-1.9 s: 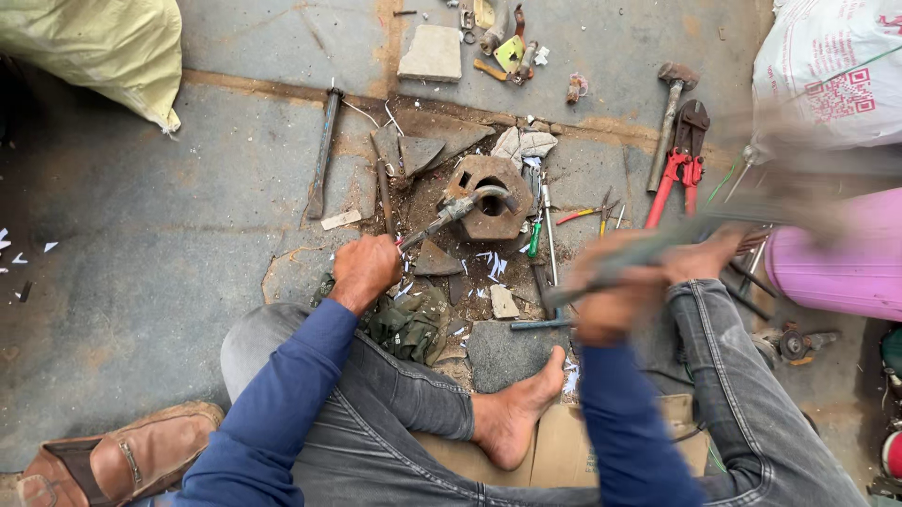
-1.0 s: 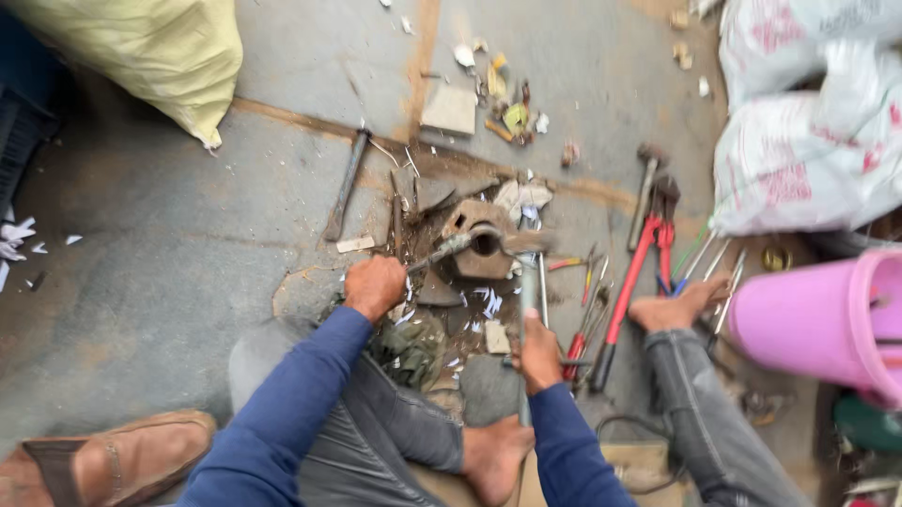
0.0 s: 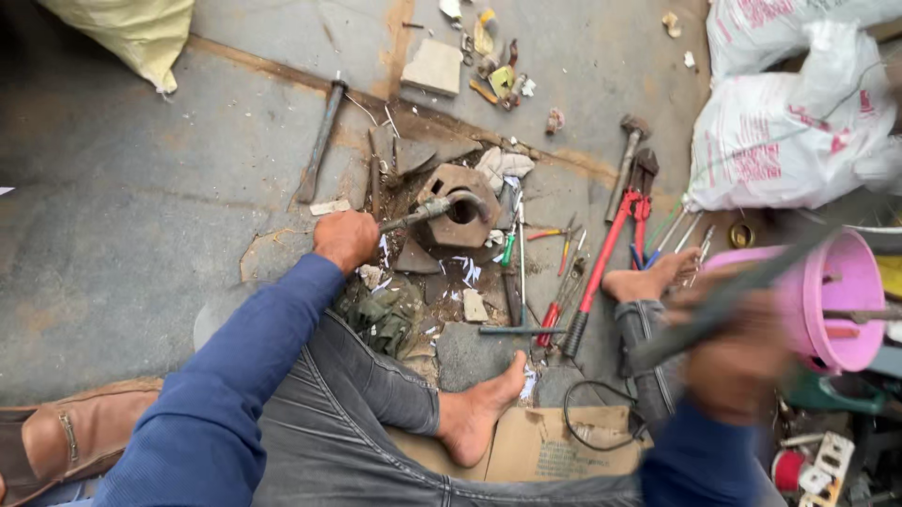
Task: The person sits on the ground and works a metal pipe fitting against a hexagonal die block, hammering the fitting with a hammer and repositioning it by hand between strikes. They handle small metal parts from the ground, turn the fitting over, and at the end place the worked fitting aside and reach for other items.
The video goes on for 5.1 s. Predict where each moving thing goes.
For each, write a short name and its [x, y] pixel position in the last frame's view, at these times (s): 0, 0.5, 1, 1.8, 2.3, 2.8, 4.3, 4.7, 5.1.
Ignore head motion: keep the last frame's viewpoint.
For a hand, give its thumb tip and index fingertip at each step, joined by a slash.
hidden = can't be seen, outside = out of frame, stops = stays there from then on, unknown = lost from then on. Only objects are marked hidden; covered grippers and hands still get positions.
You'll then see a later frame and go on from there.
hammer with grey metal pipe handle: [775, 268] [498, 229] [516, 237] [469, 245] [757, 242] [503, 282] [494, 306] stops
metal tap fitting with curved spout: [454, 200] [447, 202] [448, 200] [434, 205] [447, 201] [452, 177] [576, 235] [654, 252] [640, 271]
red-handled gripping pliers: [395, 224] [394, 222] [392, 222] [387, 222] [389, 224] [390, 211] [530, 318] [591, 351] [592, 391]
left hand: [369, 232]/[367, 237] [365, 237]/[361, 236] [365, 232]/[361, 235] [363, 229]/[362, 235] [362, 224]/[357, 230] [374, 222]/[359, 220] [532, 341]/[522, 336] [596, 405]/[583, 376] [591, 425]/[580, 394]
right hand: [737, 304]/[708, 296] [504, 276]/[499, 281] [519, 242]/[514, 248] [478, 267]/[473, 286] [702, 247]/[675, 225] [679, 258]/[682, 268] [717, 255]/[714, 269] [688, 226]/[713, 251] [718, 207]/[715, 222]

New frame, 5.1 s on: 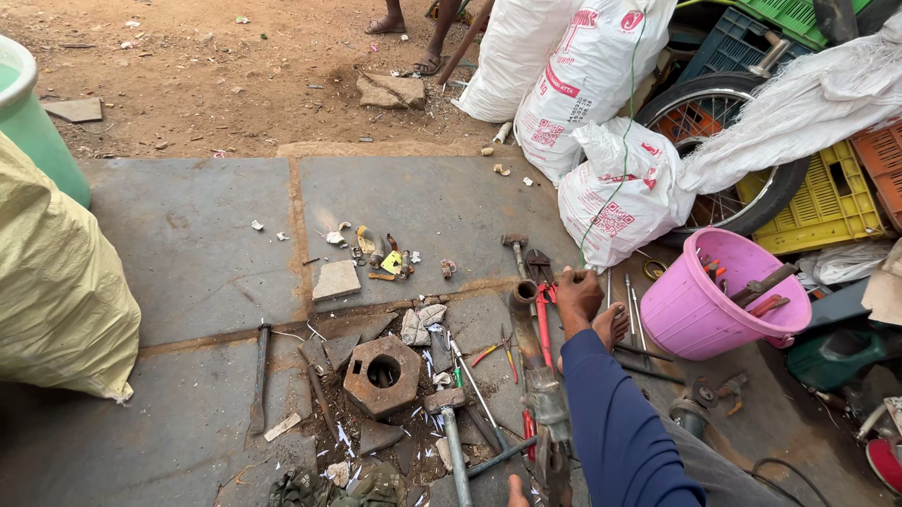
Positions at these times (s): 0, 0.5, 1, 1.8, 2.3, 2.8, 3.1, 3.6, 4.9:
hammer with grey metal pipe handle: [454, 439] [454, 439] [454, 439] [454, 439] [454, 439] [454, 439] [452, 443] [448, 431] [458, 303]
metal tap fitting with curved spout: [528, 338] [512, 328] [370, 339] [332, 311] [361, 329] [385, 331] [413, 350] stops
red-handled gripping pliers: [555, 465] [468, 431] [330, 385] [303, 376] [321, 382] [345, 379] [377, 384] [372, 385] [376, 377]
left hand: [568, 500]/[552, 476] [457, 468]/[450, 444] [316, 415]/[304, 401] [299, 402]/[288, 389] [309, 411]/[299, 397] [330, 409]/[320, 392] [352, 404]/[345, 393] [354, 405]/[344, 390] [349, 389]/[347, 381]
right hand: [567, 263]/[575, 273] [497, 295]/[503, 299] [448, 391]/[458, 390] [397, 356]/[392, 332] [414, 357]/[429, 333] [465, 424]/[483, 429] [457, 458]/[475, 465] [450, 464]/[451, 465] [462, 344]/[466, 356]

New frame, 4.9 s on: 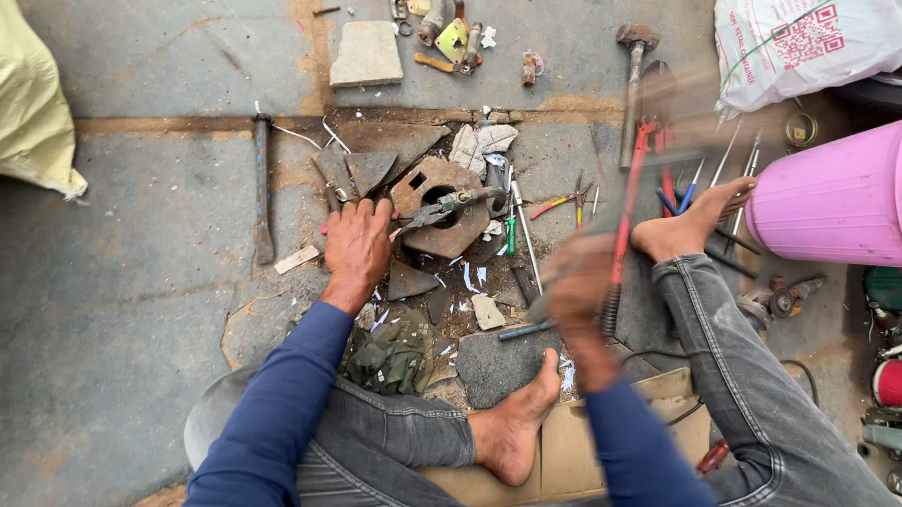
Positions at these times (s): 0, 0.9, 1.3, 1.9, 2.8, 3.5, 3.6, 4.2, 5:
hammer with grey metal pipe handle: [620, 218] [605, 210] [675, 235] [871, 209] [519, 252] [536, 252] [579, 237] [589, 236] [712, 188]
metal tap fitting with curved spout: [469, 196] [471, 205] [471, 198] [472, 200] [471, 201] [487, 208] [494, 206] [493, 201] [498, 199]
red-handled gripping pliers: [417, 220] [422, 229] [417, 223] [419, 224] [424, 216] [437, 225] [435, 228] [435, 234] [445, 240]
left hand: [381, 229]/[380, 217] [394, 224]/[385, 211] [383, 225]/[382, 216] [383, 225]/[380, 219] [402, 229]/[390, 217] [415, 248]/[400, 233] [415, 246]/[401, 234] [418, 251]/[401, 243] [434, 261]/[414, 255]
right hand: [563, 236]/[556, 242] [604, 273]/[591, 280] [592, 228]/[592, 233] [712, 241]/[670, 228] [519, 262]/[520, 281] [533, 255]/[529, 277] [576, 252]/[560, 271] [587, 245]/[564, 271] [627, 253]/[606, 263]

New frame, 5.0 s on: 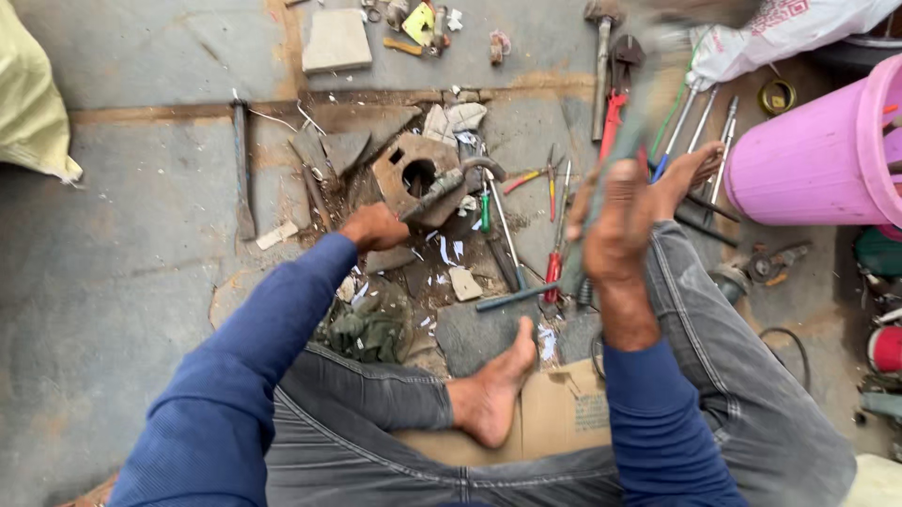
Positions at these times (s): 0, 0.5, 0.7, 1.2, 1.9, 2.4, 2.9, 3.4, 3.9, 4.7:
hammer with grey metal pipe handle: [634, 134] [495, 272] [477, 285] [465, 289] stops
metal tap fitting with curved spout: [462, 169] [470, 175] [465, 182] [501, 178] [491, 191] [487, 188] [488, 187] [488, 187] [483, 185] [427, 117]
red-handled gripping pliers: [414, 210] [417, 215] [412, 219] [416, 223] [415, 222] [409, 221] [409, 219] [408, 219] [408, 221] [380, 192]
left hand: [403, 229]/[387, 227] [400, 235]/[386, 232] [402, 241]/[382, 228] [414, 234]/[402, 221] [409, 231]/[398, 220] [401, 225]/[396, 216] [396, 225]/[393, 209] [394, 220]/[390, 209] [401, 233]/[393, 221] [371, 214]/[368, 218]
right hand: [570, 206]/[557, 220] [489, 271]/[480, 291] [464, 287]/[463, 307] [517, 182]/[533, 169] [495, 181]/[505, 174] [491, 179]/[501, 171] [488, 179]/[500, 169] [491, 179]/[501, 169] [486, 172]/[495, 167] [482, 234]/[492, 224]

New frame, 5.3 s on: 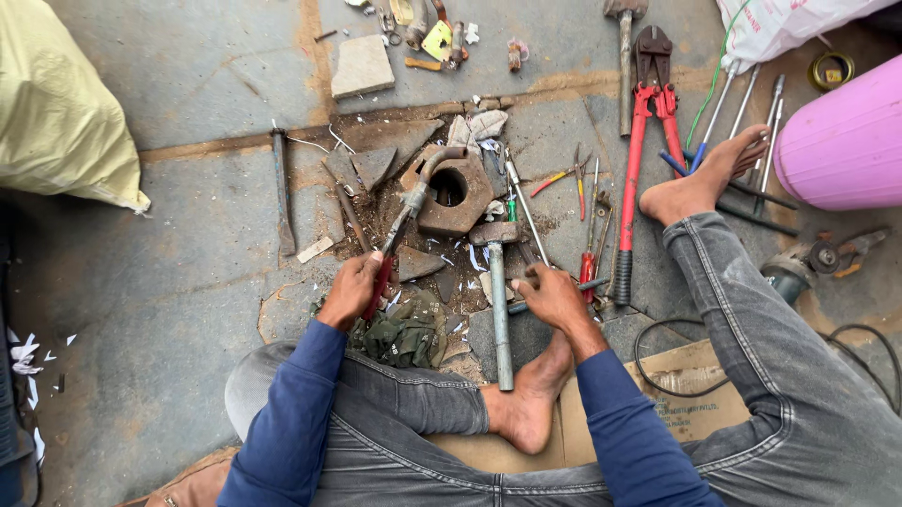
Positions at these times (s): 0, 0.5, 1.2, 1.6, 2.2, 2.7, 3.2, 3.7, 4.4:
hammer with grey metal pipe handle: [499, 296] [499, 296] [494, 261] [452, 248] [462, 242] [579, 125] [479, 300] [490, 324] [490, 324]
metal tap fitting with curved spout: [430, 169] [426, 183] [428, 190] [411, 209] [414, 203] [420, 193] [419, 198] [380, 114] [393, 120]
red-handled gripping pliers: [389, 251] [383, 254] [375, 241] [371, 243] [369, 237] [367, 241] [366, 235] [341, 185] [347, 191]
left hand: [377, 253]/[391, 271] [395, 292]/[379, 278] [374, 283]/[356, 282] [371, 285]/[354, 281] [359, 282]/[345, 275] [358, 286]/[347, 288] [358, 274]/[336, 260] [339, 220]/[332, 207] [342, 217]/[335, 204]
right hand: [515, 283]/[531, 273] [494, 306]/[513, 305] [479, 296]/[487, 288] [455, 259]/[470, 268] [467, 244]/[478, 249] [539, 227]/[513, 213] [480, 304]/[482, 322] [477, 294]/[499, 295] [427, 168]/[436, 159]

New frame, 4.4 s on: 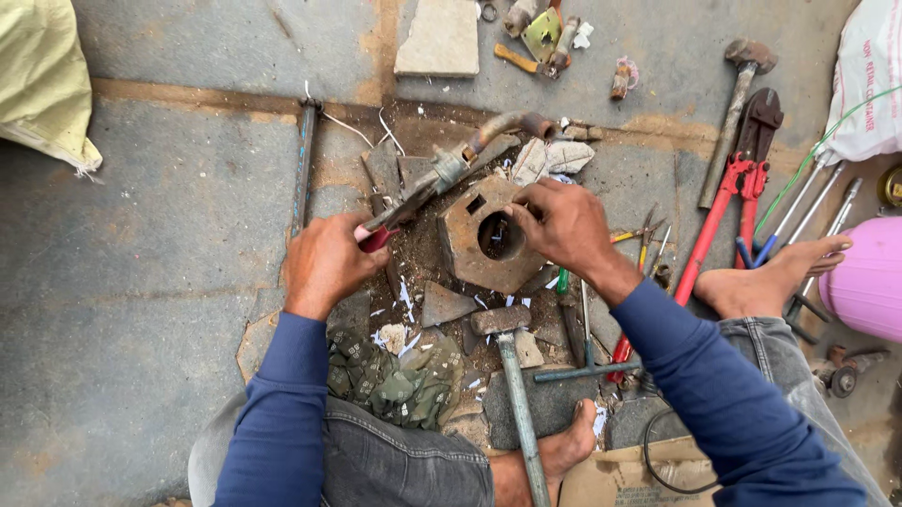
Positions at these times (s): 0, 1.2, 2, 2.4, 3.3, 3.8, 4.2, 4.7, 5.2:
hammer with grey metal pipe handle: [516, 394] [516, 394] [516, 394] [509, 393] [506, 309] [592, 298] [591, 291] [568, 288] [569, 287]
metal tap fitting with curved spout: [481, 141] [518, 221] [508, 171] [470, 203] [447, 246] [467, 226] [473, 233] [487, 238] [489, 236]
red-handled gripping pliers: [396, 215] [425, 249] [420, 238] [419, 280] [403, 286] [400, 285] [405, 278] [404, 272] [402, 264]
left hand: [383, 250]/[375, 227] [398, 265]/[402, 246] [410, 291]/[396, 264] [424, 339]/[394, 334] [388, 331]/[375, 317] [385, 330]/[368, 316] [386, 327]/[375, 310] [387, 306]/[365, 287] [376, 310]/[364, 298]
right hand: [505, 213]/[516, 201] [544, 199]/[545, 216] [591, 231]/[606, 224] [494, 402]/[506, 390] [509, 329]/[526, 322] [571, 350]/[579, 332] [576, 337]/[590, 328] [567, 328]/[587, 326] [556, 313]/[566, 322]

